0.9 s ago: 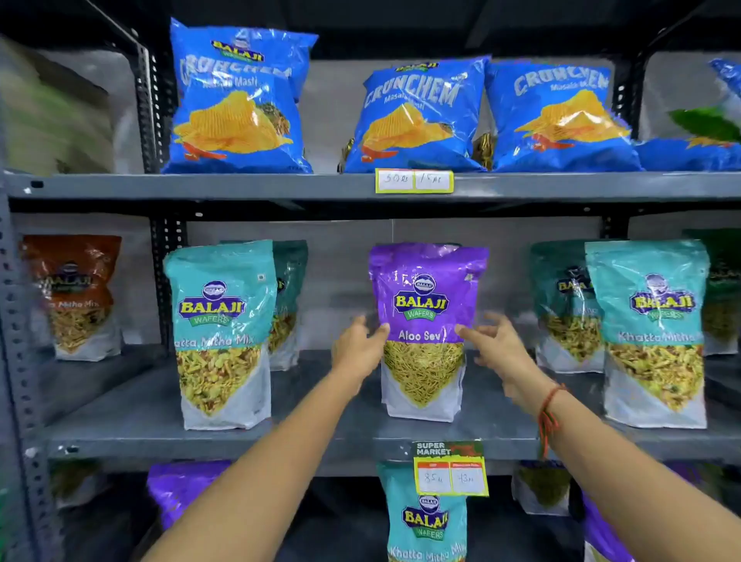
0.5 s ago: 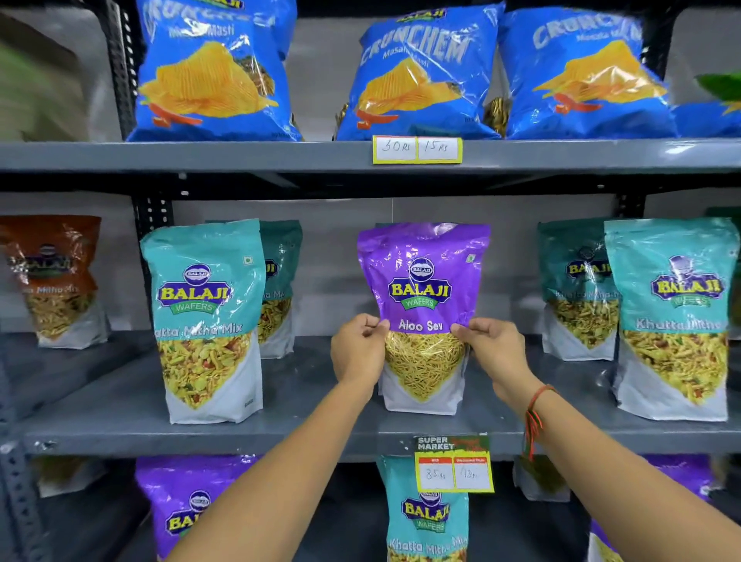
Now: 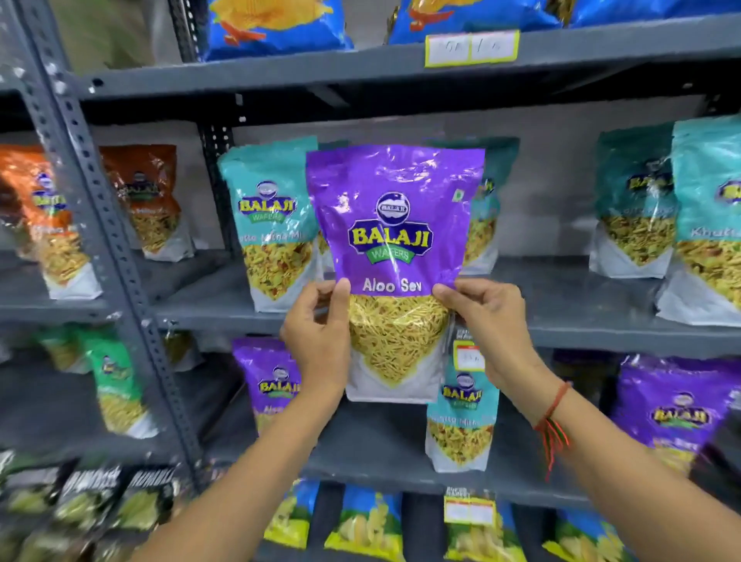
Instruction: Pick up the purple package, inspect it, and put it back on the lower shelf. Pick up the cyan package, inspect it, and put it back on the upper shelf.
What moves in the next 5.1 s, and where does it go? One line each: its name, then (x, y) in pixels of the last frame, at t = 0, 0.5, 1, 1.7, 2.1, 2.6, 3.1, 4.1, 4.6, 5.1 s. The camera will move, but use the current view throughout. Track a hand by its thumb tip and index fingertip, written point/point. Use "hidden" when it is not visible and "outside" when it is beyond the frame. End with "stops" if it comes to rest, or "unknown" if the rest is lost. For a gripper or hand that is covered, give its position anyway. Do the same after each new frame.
purple Aloo Sev snack pouch: (394, 275) (367, 409) stops
cyan Khatta Mitha Mix snack pouch: (462, 411) (462, 411) (462, 411) (462, 411) (463, 412) (469, 487) (444, 273) (433, 238) (483, 233) (486, 225)
left hand: (342, 283)/(345, 290) (334, 414)/(336, 424) (337, 413)/(336, 419) (438, 418)/(424, 412) (433, 405)/(430, 416) (432, 478)/(434, 495) (391, 263)/(394, 278) (418, 306)/(397, 288) (468, 302)/(447, 283) (419, 289)/(410, 278)
right hand: (432, 285)/(439, 303) (393, 409)/(413, 431) (390, 415)/(403, 428) (490, 423)/(501, 423) (490, 411)/(486, 419) (503, 473)/(537, 508) (490, 257)/(500, 291) (445, 305)/(451, 274) (496, 304)/(501, 272) (517, 276)/(543, 255)

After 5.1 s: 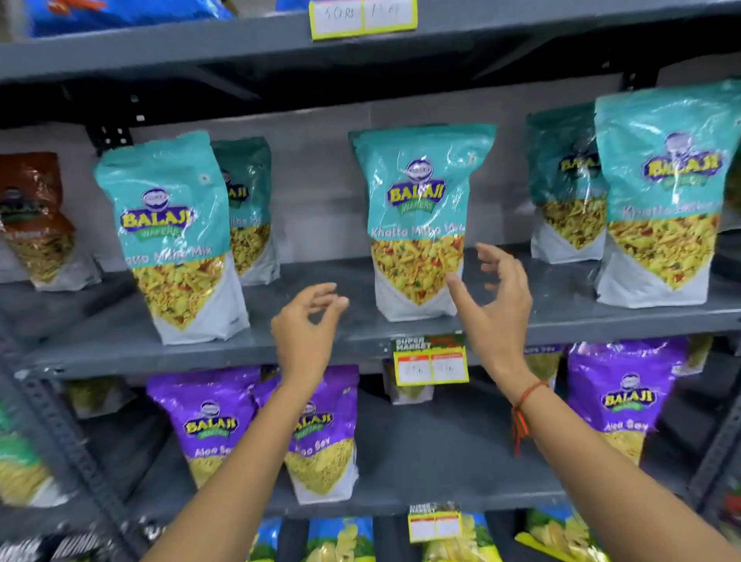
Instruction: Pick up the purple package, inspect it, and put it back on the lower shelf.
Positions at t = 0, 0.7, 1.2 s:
purple Aloo Sev snack pouch: (317, 438) (313, 436) (382, 430)
left hand: (347, 301)/(337, 289) (315, 499)/(285, 476) (368, 480)/(358, 469)
right hand: (450, 277)/(476, 251) (342, 489)/(355, 459) (409, 482)/(413, 456)

